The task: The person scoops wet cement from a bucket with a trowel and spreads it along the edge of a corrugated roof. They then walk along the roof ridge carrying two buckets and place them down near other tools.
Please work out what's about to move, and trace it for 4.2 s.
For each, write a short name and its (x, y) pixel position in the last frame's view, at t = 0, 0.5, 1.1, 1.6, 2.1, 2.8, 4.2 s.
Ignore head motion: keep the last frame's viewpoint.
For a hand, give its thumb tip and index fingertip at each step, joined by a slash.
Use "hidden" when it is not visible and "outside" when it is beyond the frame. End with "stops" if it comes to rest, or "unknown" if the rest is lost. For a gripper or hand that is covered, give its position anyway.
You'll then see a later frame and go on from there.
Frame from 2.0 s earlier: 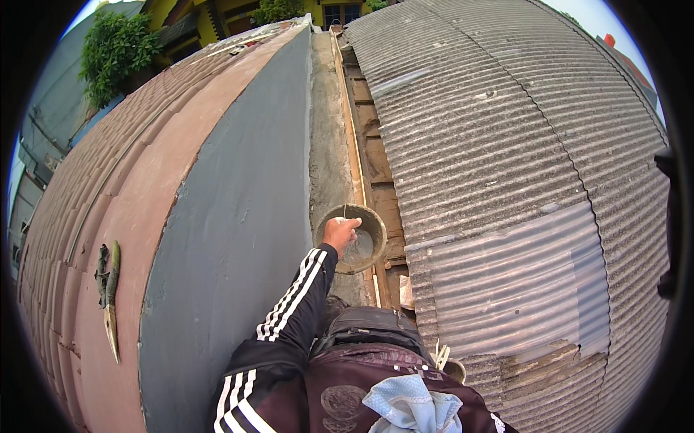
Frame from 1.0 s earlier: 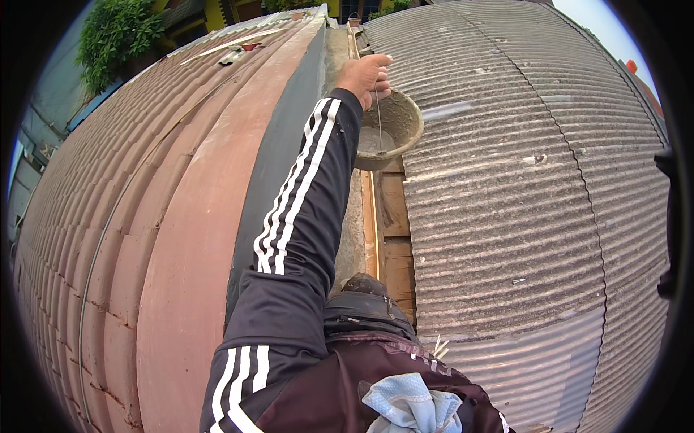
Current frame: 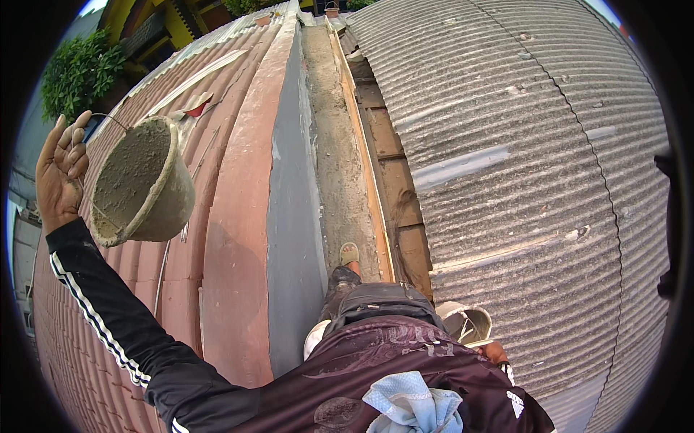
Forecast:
cement-coated grey bucket: (143, 182) (182, 93) (213, 47) (238, 27) (247, 21) (260, 12) (279, 3)
larger cement-coated grey bucket: (463, 326) (444, 253) (432, 180) (426, 135) (415, 106) (400, 79) (385, 38)
left hand: (64, 122)/(84, 112) (126, 58)/(131, 57) (178, 20)/(183, 24) (211, 7)/(214, 12) (228, 8)/(229, 13) outside/(242, 4) outside/(268, 1)
right hand: (476, 344)/(477, 348) (462, 268)/(463, 270) (445, 190)/(444, 194) (445, 138)/(443, 140) (440, 102)/(439, 103) (418, 75)/(416, 76) (400, 33)/(398, 32)

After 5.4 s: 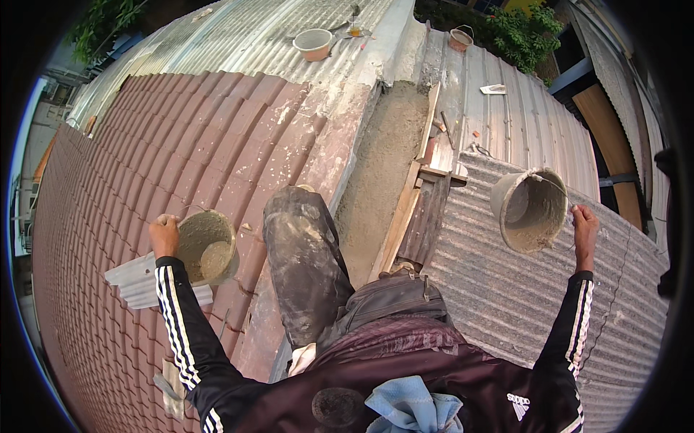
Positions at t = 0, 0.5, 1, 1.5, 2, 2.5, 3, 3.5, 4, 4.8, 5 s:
cement-coated grey bucket: (206, 248) (231, 125) (207, 51) (223, 76) (227, 100) (270, 32) outside outside outside outside outside
larger cement-coated grey bucket: (529, 210) (492, 203) (501, 152) (462, 119) (415, 83) (433, 40) (472, 50) (479, 58) (455, 23) (459, 10) (460, 14)
left hand: (172, 216)/(177, 220) (204, 101)/(207, 104) (190, 17)/(197, 14) (207, 49)/(211, 49) (213, 87)/(215, 91) (235, 23)/(238, 26) outside outside outside outside outside
right hand: (575, 207)/(571, 212) (565, 181)/(563, 189) (598, 116)/(596, 126) (523, 71)/(525, 81) (453, 58)/(453, 61) (459, 42)/(458, 44) (501, 54)/(501, 54) (499, 63)/(496, 63) (471, 27)/(470, 27) (471, 10)/(470, 10) (475, 13)/(473, 13)

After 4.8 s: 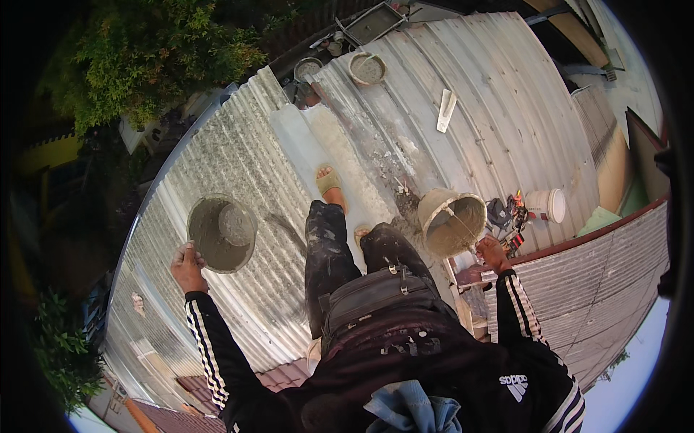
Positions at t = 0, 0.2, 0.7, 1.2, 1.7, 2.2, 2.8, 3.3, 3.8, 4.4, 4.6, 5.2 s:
cement-coated grey bucket: (222, 233) (223, 196) (216, 138) (276, 104) (308, 89) (335, 77) (346, 78) (342, 85) (360, 86) (360, 94) (366, 97) (342, 94)
larger cement-coated grey bucket: (451, 223) (449, 215) (419, 183) (420, 185) (436, 189) (440, 164) (442, 147) (421, 96) (412, 75) stops
left hand: (188, 244)/(193, 244) (193, 204)/(197, 204) (190, 128)/(194, 128) (251, 84)/(252, 86) (296, 70)/(296, 72) (337, 57)/(335, 60) (347, 62)/(346, 62) (346, 72)/(345, 71) (359, 77)/(358, 77) (371, 100)/(369, 94) (364, 102)/(360, 94) (304, 113)/(294, 109)
right hand: (476, 243)/(476, 249) (477, 229)/(476, 235) (444, 191)/(444, 195) (433, 196)/(435, 199) (461, 186)/(461, 191) (465, 175)/(462, 180) (479, 140)/(481, 146) (436, 95)/(437, 96) (421, 67)/(427, 66) (372, 92)/(367, 95) (362, 95)/(360, 97) (346, 92)/(347, 93)

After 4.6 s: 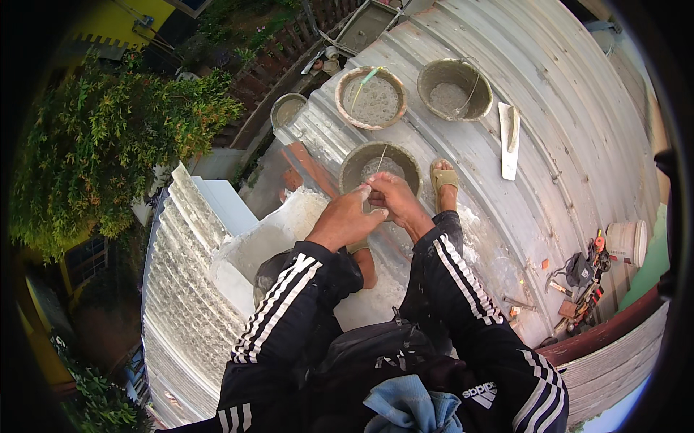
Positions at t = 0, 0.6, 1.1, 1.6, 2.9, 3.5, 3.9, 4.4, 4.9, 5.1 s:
cement-coated grey bucket: (380, 173) (339, 157) (327, 145) (330, 145) (330, 145) (330, 145) (329, 146) (343, 123) (384, 66) (393, 66)
orange bucket with green handle grip: (371, 99) (371, 99) (371, 99) (373, 97) (508, 265) stops
left hand: (375, 214)/(364, 186) (263, 250)/(243, 244) (256, 253)/(246, 249) (250, 259)/(239, 251) (235, 245)/(216, 238) (245, 244)/(229, 239) (250, 250)/(234, 245) (249, 256)/(236, 253) stops
right hand: (369, 179)/(367, 183) (342, 157)/(344, 157) (338, 128)/(348, 121) (387, 86)/(389, 98) (532, 274)/(527, 279) (506, 270)/(515, 273) (345, 161)/(353, 140) (342, 103)/(346, 110) (386, 67)/(388, 68) (396, 66)/(397, 65)

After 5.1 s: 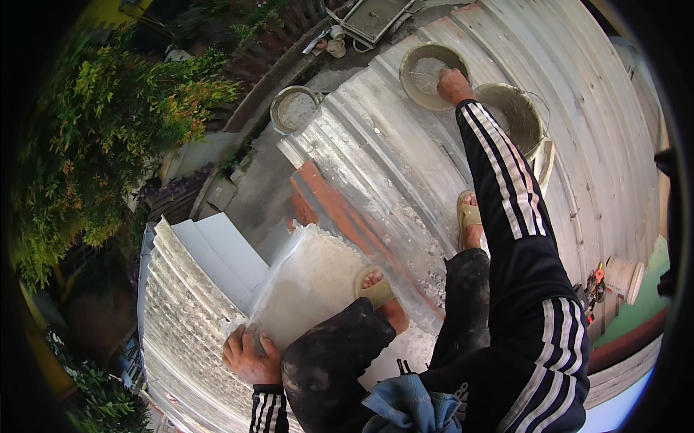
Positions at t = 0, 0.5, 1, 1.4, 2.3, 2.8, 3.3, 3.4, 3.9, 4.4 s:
left hand: (262, 334)/(250, 328) (263, 334)/(247, 327) (278, 306)/(261, 296) (388, 311)/(380, 293) (400, 308)/(393, 291) (402, 307)/(394, 290) (399, 307)/(389, 289) (398, 308)/(387, 289) stops
right hand: (441, 80)/(440, 77) (428, 116)/(433, 99) (454, 355)/(460, 353) (418, 399)/(422, 398) (420, 400)/(418, 399) stops

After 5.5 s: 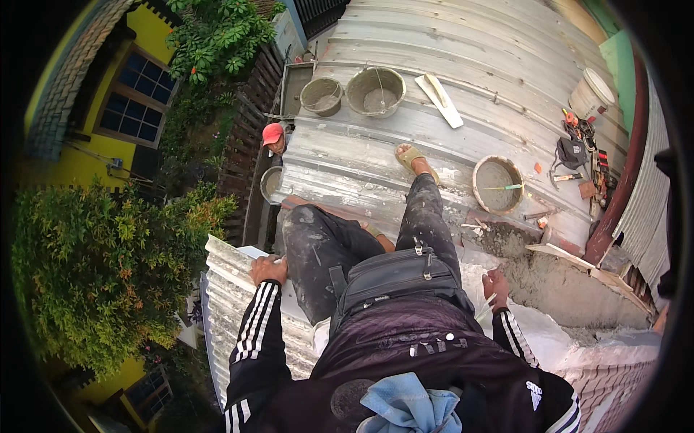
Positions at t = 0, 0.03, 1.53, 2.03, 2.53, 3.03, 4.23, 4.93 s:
left hand: (285, 260)/(274, 258) (286, 260)/(274, 258) (293, 256)/(282, 257) (296, 259)/(284, 260) stops
right hand: (483, 276)/(488, 275) (484, 267)/(489, 265) (376, 220)/(379, 212) (370, 213)/(374, 207) (345, 205)/(347, 200) (338, 202)/(341, 197) (295, 191)/(299, 192) (282, 192)/(285, 192)

